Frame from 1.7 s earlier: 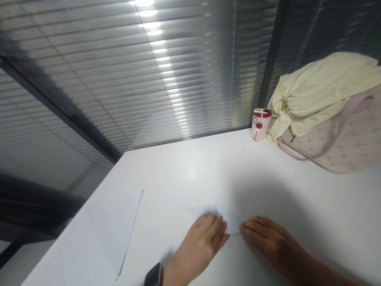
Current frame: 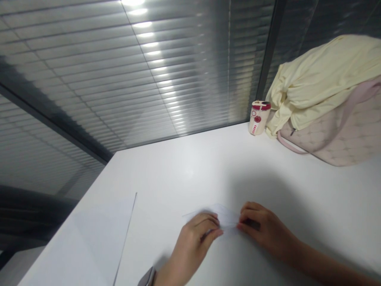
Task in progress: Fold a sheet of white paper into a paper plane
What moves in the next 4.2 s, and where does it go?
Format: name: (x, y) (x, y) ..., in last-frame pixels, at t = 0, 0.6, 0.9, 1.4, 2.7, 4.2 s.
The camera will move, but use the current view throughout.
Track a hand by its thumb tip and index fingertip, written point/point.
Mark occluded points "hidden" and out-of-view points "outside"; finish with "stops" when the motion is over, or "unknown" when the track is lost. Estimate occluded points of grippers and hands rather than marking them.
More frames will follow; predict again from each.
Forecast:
left hand: (222, 232)/(223, 236) (218, 222)/(214, 232) (218, 220)/(211, 230) (217, 220)/(210, 231) (218, 256)/(235, 226) (225, 262)/(237, 226)
right hand: (239, 223)/(243, 231) (238, 220)/(239, 227) (239, 220)/(238, 227) (238, 219)/(238, 226) (248, 221)/(251, 228) (249, 219)/(248, 227)

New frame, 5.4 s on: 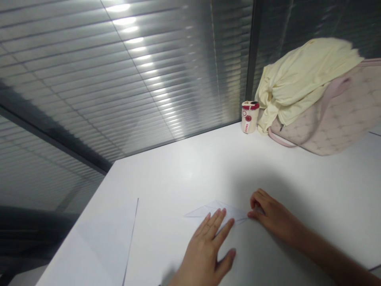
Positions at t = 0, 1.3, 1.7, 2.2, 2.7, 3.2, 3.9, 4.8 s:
folded white paper: (217, 213) (217, 213) (217, 213) (217, 216) (217, 214) (215, 215) (216, 232) (213, 224)
left hand: (228, 252)/(235, 221) (229, 254)/(234, 219) (227, 252)/(231, 222) (213, 258)/(215, 226) (230, 261)/(226, 221) (227, 258)/(225, 225) (211, 245)/(216, 243) (218, 241)/(223, 239)
right hand: (249, 210)/(252, 210) (248, 242)/(231, 224) (250, 247)/(231, 225) (249, 247)/(232, 225) (249, 247)/(232, 227) (234, 214)/(232, 210) (234, 231)/(237, 237) (234, 226)/(235, 231)

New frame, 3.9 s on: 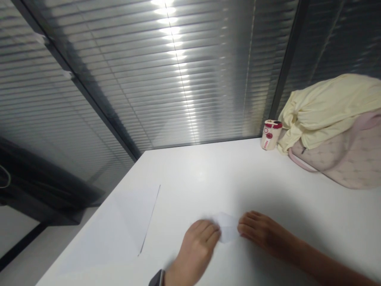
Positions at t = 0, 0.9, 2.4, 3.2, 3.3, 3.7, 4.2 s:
folded white paper: (225, 227) (223, 220) stops
left hand: (220, 235)/(224, 236) (226, 235)/(231, 236) (223, 231)/(229, 224) (217, 233)/(238, 225) stops
right hand: (242, 232)/(244, 239) (242, 227)/(243, 233) (240, 221)/(243, 223) (245, 217)/(248, 220) (245, 217)/(249, 220) (249, 215)/(251, 219) (251, 214)/(252, 218)

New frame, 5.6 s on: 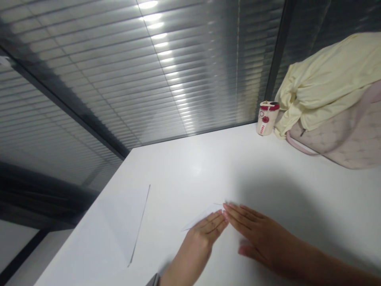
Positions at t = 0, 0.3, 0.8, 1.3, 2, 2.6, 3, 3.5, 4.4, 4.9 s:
folded white paper: (216, 214) (217, 215) (216, 218) (217, 217) (230, 224) (229, 223) (242, 220) (241, 220) (237, 219) (237, 219)
left hand: (212, 233)/(233, 220) (212, 237)/(234, 219) (209, 263)/(218, 233) (235, 274)/(222, 233) (224, 239)/(224, 214) (227, 244)/(223, 215) (229, 272)/(233, 241) (227, 252)/(230, 239) (220, 239)/(222, 239) (221, 240)/(222, 241)
right hand: (241, 241)/(225, 213) (242, 252)/(227, 217) (242, 252)/(228, 217) (243, 248)/(227, 219) (258, 266)/(235, 252) (241, 251)/(222, 233) (247, 233)/(234, 225) (247, 226)/(245, 230) (242, 216)/(244, 221) (242, 217)/(245, 222)

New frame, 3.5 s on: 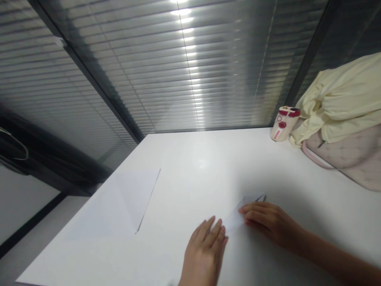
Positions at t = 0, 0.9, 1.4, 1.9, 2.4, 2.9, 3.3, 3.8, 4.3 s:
left hand: (224, 240)/(228, 230) (219, 228)/(221, 228) (220, 229)/(220, 230) (220, 232)/(231, 219) (238, 256)/(239, 228) (245, 257)/(239, 228) (247, 258)/(239, 226) (246, 258)/(239, 227) (226, 249)/(228, 227)
right hand: (247, 221)/(243, 224) (243, 212)/(244, 217) (243, 212)/(245, 217) (242, 212)/(244, 217) (243, 212)/(244, 217) (245, 208)/(245, 210) (249, 240)/(235, 222) (264, 243)/(250, 218) (241, 234)/(223, 215)

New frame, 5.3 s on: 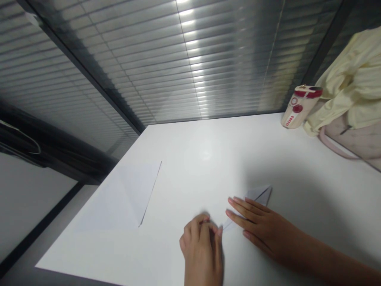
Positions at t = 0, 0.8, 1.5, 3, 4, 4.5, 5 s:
left hand: (217, 230)/(219, 232) (211, 233)/(214, 234) (211, 232)/(217, 231) (252, 270)/(239, 236) (251, 277)/(237, 241) (248, 276)/(230, 238) (215, 259)/(218, 243)

